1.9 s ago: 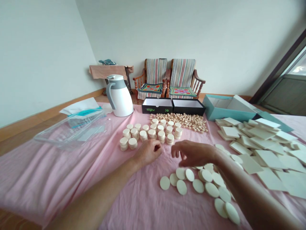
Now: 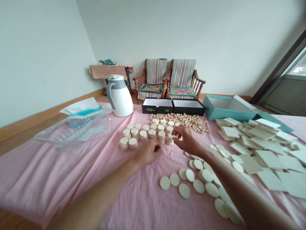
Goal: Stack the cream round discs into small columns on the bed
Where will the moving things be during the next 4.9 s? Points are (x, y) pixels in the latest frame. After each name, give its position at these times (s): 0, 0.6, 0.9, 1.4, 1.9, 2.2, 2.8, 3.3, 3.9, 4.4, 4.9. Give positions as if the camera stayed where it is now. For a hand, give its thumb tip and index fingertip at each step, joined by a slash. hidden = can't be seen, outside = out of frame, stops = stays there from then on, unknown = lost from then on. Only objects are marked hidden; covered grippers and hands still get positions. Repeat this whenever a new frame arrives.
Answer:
cream round disc: (190, 174) (190, 174) (182, 157) (172, 134) stops
cream round disc: (165, 183) (165, 183) (165, 183) (165, 183) (165, 183) (165, 183) (165, 183) (166, 184) (148, 154) (147, 149) (147, 148)
left hand: (161, 149)/(159, 154) (162, 149)/(161, 153) (162, 149)/(160, 153) (161, 149)/(159, 154) (161, 149)/(160, 153) (161, 149)/(160, 153) (163, 149)/(161, 153) (167, 198)/(173, 183) (146, 161)/(152, 156) (147, 151)/(152, 151) (178, 190)/(185, 180)
right hand: (176, 140)/(173, 138) (195, 179)/(190, 172) (187, 162)/(180, 159) (177, 137)/(172, 132) (180, 141)/(173, 131) (179, 141)/(173, 132) (193, 143)/(187, 140) (191, 144)/(186, 143) (190, 145)/(185, 144) stops

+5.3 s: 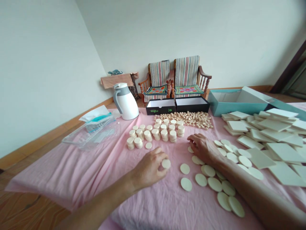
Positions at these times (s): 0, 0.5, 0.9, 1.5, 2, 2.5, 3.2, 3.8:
cream round disc: (166, 164) (148, 144) (148, 144) (149, 144) hidden hidden hidden hidden
cream round disc: (185, 169) (185, 169) (185, 169) (181, 168) (150, 142) stops
cream round disc: (186, 184) (186, 184) (186, 184) (186, 184) (186, 184) (186, 184) (186, 184) (178, 174)
left hand: (164, 167)/(169, 164) (148, 146)/(149, 143) (162, 155)/(166, 150) (180, 172)/(186, 169) (150, 144)/(152, 142) (150, 146)/(152, 146) (177, 173)/(180, 165) (183, 186)/(184, 172)

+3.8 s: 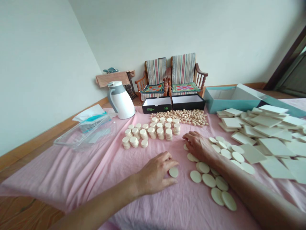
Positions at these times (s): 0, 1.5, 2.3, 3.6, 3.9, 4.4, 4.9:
cream round disc: (174, 172) (144, 140) (144, 140) hidden hidden hidden hidden
cream round disc: (186, 147) (187, 146) (170, 152) (143, 140) stops
left hand: (178, 184)/(179, 170) (183, 152)/(188, 147) (172, 159)/(173, 148) (143, 143)/(145, 141) (145, 143)/(144, 142) (145, 144)/(146, 142) (158, 150)/(159, 144)
right hand: (187, 141)/(184, 141) (195, 132)/(191, 132) (192, 135)/(189, 135) (192, 137)/(188, 137) (192, 137)/(188, 137) (191, 137)/(188, 137) (195, 134)/(191, 134)

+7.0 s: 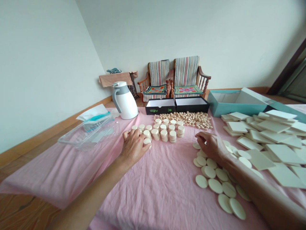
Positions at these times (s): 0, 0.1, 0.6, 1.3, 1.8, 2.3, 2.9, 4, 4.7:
cream round disc: (197, 146) (197, 146) (197, 146) (197, 146) (197, 146) (196, 145) (186, 149) (142, 141) (145, 142)
left hand: (149, 143)/(147, 141) (150, 143)/(146, 142) (147, 144)/(148, 141) (150, 146)/(152, 144) (150, 146)/(151, 145) (162, 151)/(163, 148) (182, 160)/(181, 149) (141, 143)/(148, 139) (147, 146)/(152, 137)
right hand: (199, 139)/(195, 138) (199, 139)/(195, 138) (199, 138)/(195, 138) (199, 139)/(195, 139) (199, 139)/(195, 139) (198, 145)/(196, 142) (192, 140)/(191, 141) (197, 140)/(194, 143) (196, 141)/(194, 144)

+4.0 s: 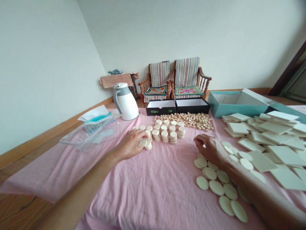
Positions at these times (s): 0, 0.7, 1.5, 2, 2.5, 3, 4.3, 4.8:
cream round disc: (198, 164) (198, 164) (198, 164) (179, 157) (172, 161) (145, 138) (147, 141) (147, 141)
cream round disc: (202, 162) (202, 162) (202, 162) (202, 162) (202, 162) (202, 162) (194, 164) (176, 158)
left hand: (141, 144)/(149, 140) (148, 146)/(153, 138) (194, 172)/(195, 162) (180, 161)/(179, 158) (171, 164)/(174, 161) (146, 141)/(146, 139) (196, 172)/(197, 163) (175, 162)/(179, 159)
right hand: (198, 141)/(195, 144) (197, 142)/(195, 145) (203, 137)/(201, 140) (202, 137)/(200, 140) (201, 140)/(199, 142) (200, 140)/(198, 142) (206, 136)/(204, 139) (205, 137)/(204, 141)

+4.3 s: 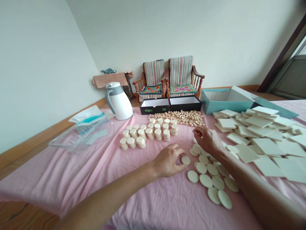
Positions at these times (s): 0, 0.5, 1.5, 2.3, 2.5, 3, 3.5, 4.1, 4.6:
cream round disc: (185, 160) (169, 155) (153, 143) (152, 144) (152, 144) (151, 145) hidden hidden hidden
cream round disc: (197, 149) (197, 149) (196, 149) (185, 148) (185, 147) (169, 147) (149, 143) stops
left hand: (187, 167)/(188, 159) (168, 158)/(171, 156) (150, 154)/(155, 151) (149, 153)/(157, 147) (150, 153)/(159, 145) (147, 147)/(154, 141) (138, 140)/(141, 135) (138, 140)/(142, 137) (145, 144)/(148, 142)
right hand: (197, 133)/(195, 136) (196, 134)/(195, 137) (198, 151)/(195, 148) (189, 150)/(185, 149) (188, 150)/(184, 148) (172, 149)/(168, 146) (153, 144)/(149, 141) (153, 147)/(149, 143) (192, 145)/(188, 143)

